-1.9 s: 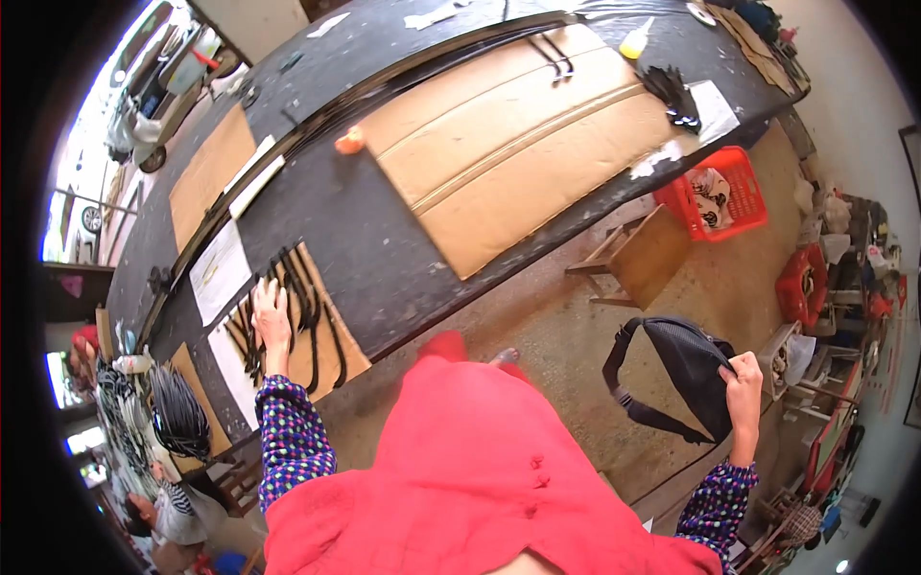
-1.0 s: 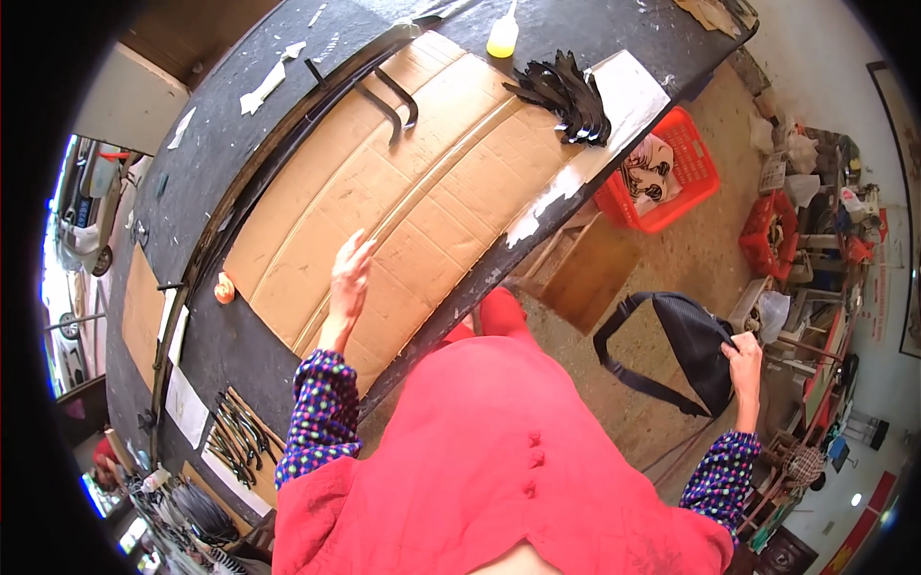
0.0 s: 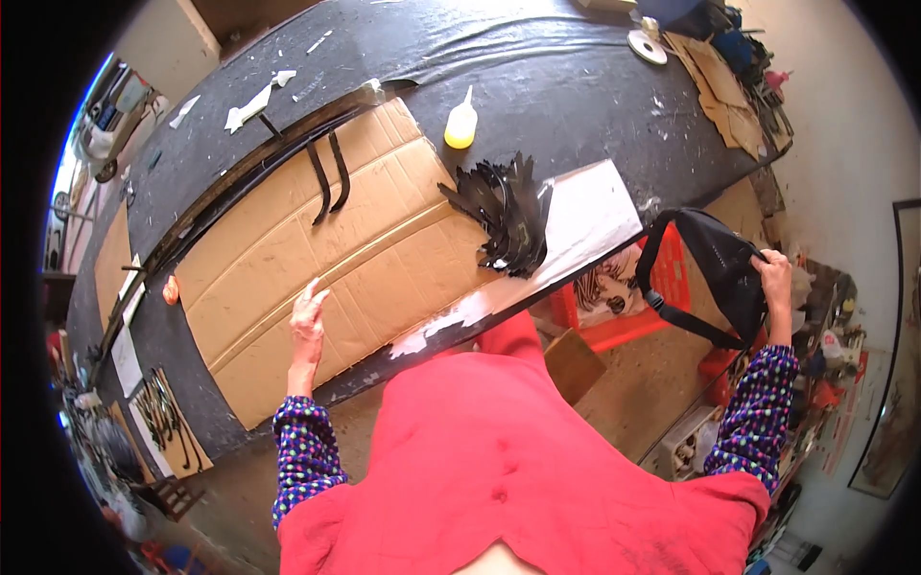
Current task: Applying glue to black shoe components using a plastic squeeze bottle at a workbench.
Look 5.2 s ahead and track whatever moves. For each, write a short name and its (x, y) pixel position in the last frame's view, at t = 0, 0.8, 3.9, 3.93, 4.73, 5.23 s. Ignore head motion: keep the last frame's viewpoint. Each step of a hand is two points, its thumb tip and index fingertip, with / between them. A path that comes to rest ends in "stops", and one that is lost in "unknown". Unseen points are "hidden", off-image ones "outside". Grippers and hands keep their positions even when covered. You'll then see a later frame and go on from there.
black waist bag: (725, 270) (623, 158) (583, 147) stops
plastic glue squeeze bottle: (460, 125) (460, 125) (621, 254) (623, 258) (550, 264) (544, 256)
curved black shoe strip: hidden hidden hidden hidden (458, 260) (425, 312)
left hand: (317, 308)/(324, 293) (418, 432)/(408, 424) (502, 212)/(484, 208) (504, 205)/(486, 202) (459, 245)/(461, 227) (433, 301)/(442, 292)
right hand: (752, 258)/(756, 255) (634, 147)/(640, 145) (624, 254)/(637, 211) (628, 263)/(641, 221) (579, 257)/(554, 222) (576, 268)/(560, 206)

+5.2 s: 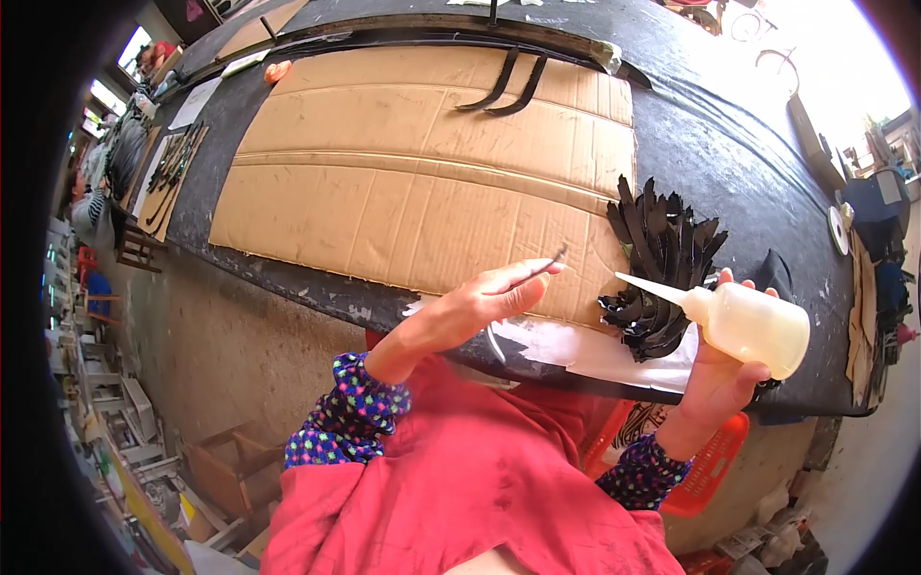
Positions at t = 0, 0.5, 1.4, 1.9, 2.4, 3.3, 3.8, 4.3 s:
plastic glue squeeze bottle: (751, 326) (758, 335) (719, 340) (724, 341) (712, 336) (720, 338) (711, 327) (712, 329)
curved black shoe strip: (512, 287) (524, 297) (512, 319) (517, 321) (520, 321) (527, 321) stops
left hand: (541, 277)/(552, 284) (533, 306)/(538, 312) (516, 331)/(519, 325) (520, 335)/(525, 330) (521, 336)/(528, 332) (526, 329)/(529, 327) unknown
right hand: (771, 375)/(771, 289) (791, 393)/(777, 291) (738, 391)/(744, 290) (744, 392)/(746, 285) (728, 381)/(735, 281) (740, 378)/(744, 288) (735, 362)/(735, 275) (735, 366)/(735, 277)

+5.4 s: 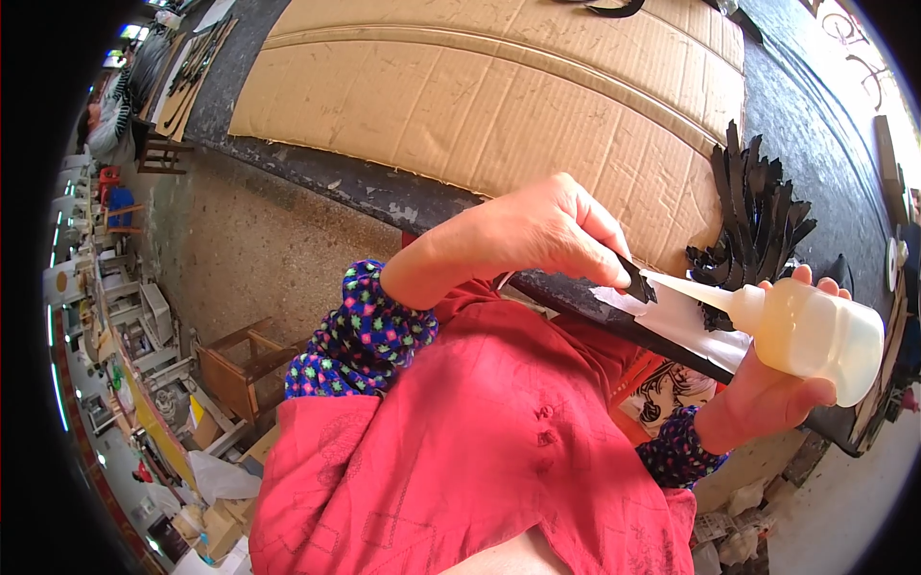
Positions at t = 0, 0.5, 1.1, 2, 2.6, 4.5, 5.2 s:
plastic glue squeeze bottle: (815, 338) (812, 346) (802, 353) (781, 222) (771, 202) (800, 222) (791, 207)
curved black shoe strip: (632, 275) (629, 273) (622, 261) (442, 12) outside outside outside
left hand: (618, 282)/(620, 279) (617, 281)/(618, 277) (611, 270)/(611, 266) outside outside (723, 153)/(713, 147) (544, 65)/(548, 63)
right hand: (833, 396)/(841, 286) (827, 404)/(838, 295) (820, 408)/(825, 302) (806, 251)/(796, 196) (793, 232)/(788, 183) (818, 231)/(804, 200) (828, 236)/(792, 174)

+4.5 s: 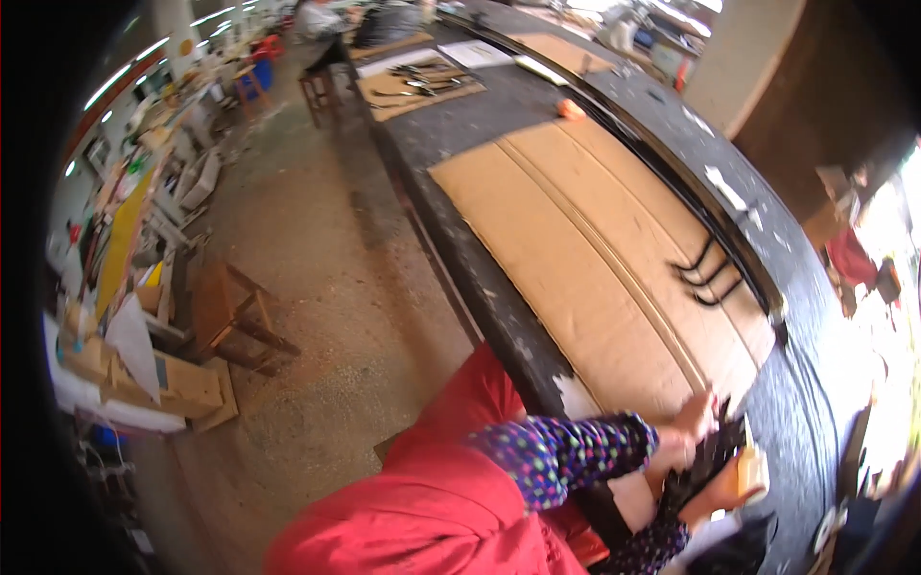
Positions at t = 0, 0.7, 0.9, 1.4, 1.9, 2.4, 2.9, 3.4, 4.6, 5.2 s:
plastic glue squeeze bottle: (751, 471) (747, 450) (697, 405) (651, 385) (711, 393) (722, 435) (712, 438) (714, 444) stops
curved black shoe strip: hidden (658, 365) (641, 364) (570, 324) (536, 339) (567, 375) (568, 377) stops
curved black shoe strip: hidden (650, 400) (634, 396) (587, 317) stops
left hand: (716, 412)/(712, 407) (651, 317)/(653, 316) (644, 314)/(645, 314) (582, 266)/(586, 270) (585, 328)/(588, 317) (562, 392)/(565, 380) (560, 390)/(566, 381) (561, 394)/(567, 386) stops
right hand: (762, 478)/(760, 457) (766, 468)/(756, 430) (730, 406)/(701, 380) (688, 386)/(654, 359) (742, 415)/(724, 366) (732, 455)/(749, 403) (717, 463)/(740, 405) (719, 470)/(735, 410) stops

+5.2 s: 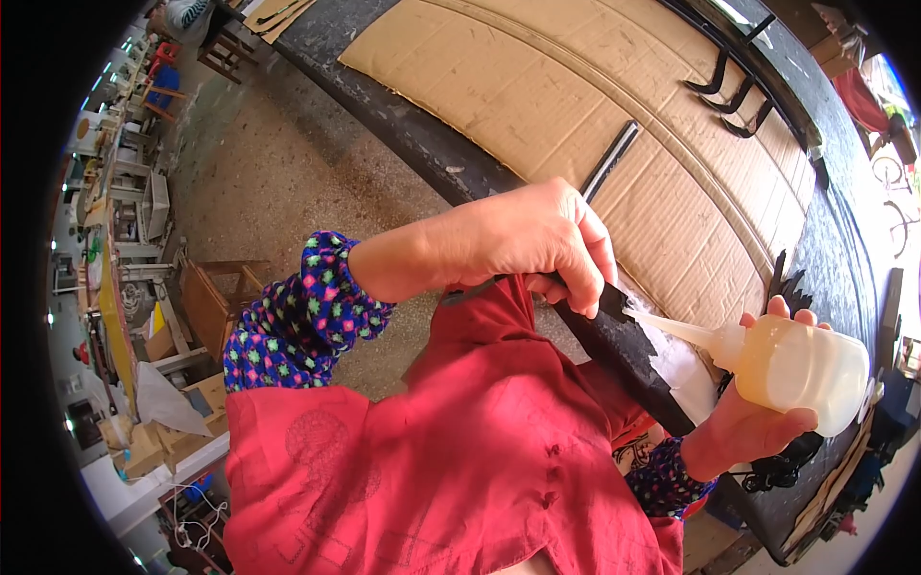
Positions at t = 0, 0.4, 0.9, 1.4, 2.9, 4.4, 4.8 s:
plastic glue squeeze bottle: (799, 371) (797, 375) (798, 370) (778, 329) (808, 369) hidden (794, 408)
curved black shoe strip: (604, 296) (606, 291) (603, 293) (559, 159) (690, 61) stops
curved black shoe strip: (602, 170) (602, 170) (602, 170) (602, 170) (645, 244) (598, 337) (596, 335)
left hand: (594, 307)/(601, 291) (595, 300)/(601, 284) (590, 300)/(596, 285) (607, 167)/(605, 155) (664, 256)/(657, 248) (647, 367)/(638, 356) (650, 369)/(638, 359)
right hand: (814, 420)/(817, 314) (809, 427)/(817, 320) (816, 418)/(813, 318) (795, 360)/(788, 296) (827, 407)/(821, 333) unknown

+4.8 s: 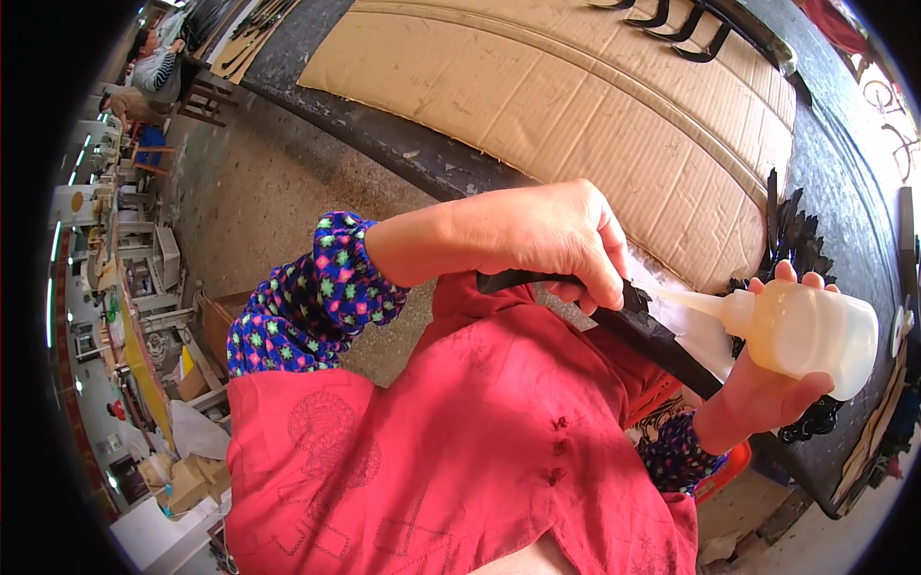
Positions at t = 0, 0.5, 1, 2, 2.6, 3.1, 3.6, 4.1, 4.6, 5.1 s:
plastic glue squeeze bottle: (809, 335) (808, 339) (806, 341) (802, 344) (792, 340) (775, 329) (775, 328) (781, 334) (765, 332) (765, 316)
curved black shoe strip: (554, 279) (556, 273) (555, 263) (558, 261) (543, 262) (544, 267) (544, 279) (533, 274) (530, 270) (528, 259)
left hand: (619, 306)/(609, 299) (626, 301)/(616, 295) (624, 292)/(614, 286) (625, 294)/(615, 288) (606, 291)/(593, 288) (605, 291)/(596, 288) (604, 307)/(595, 298) (591, 299)/(581, 293) (586, 295)/(576, 289) (586, 280)/(578, 278)

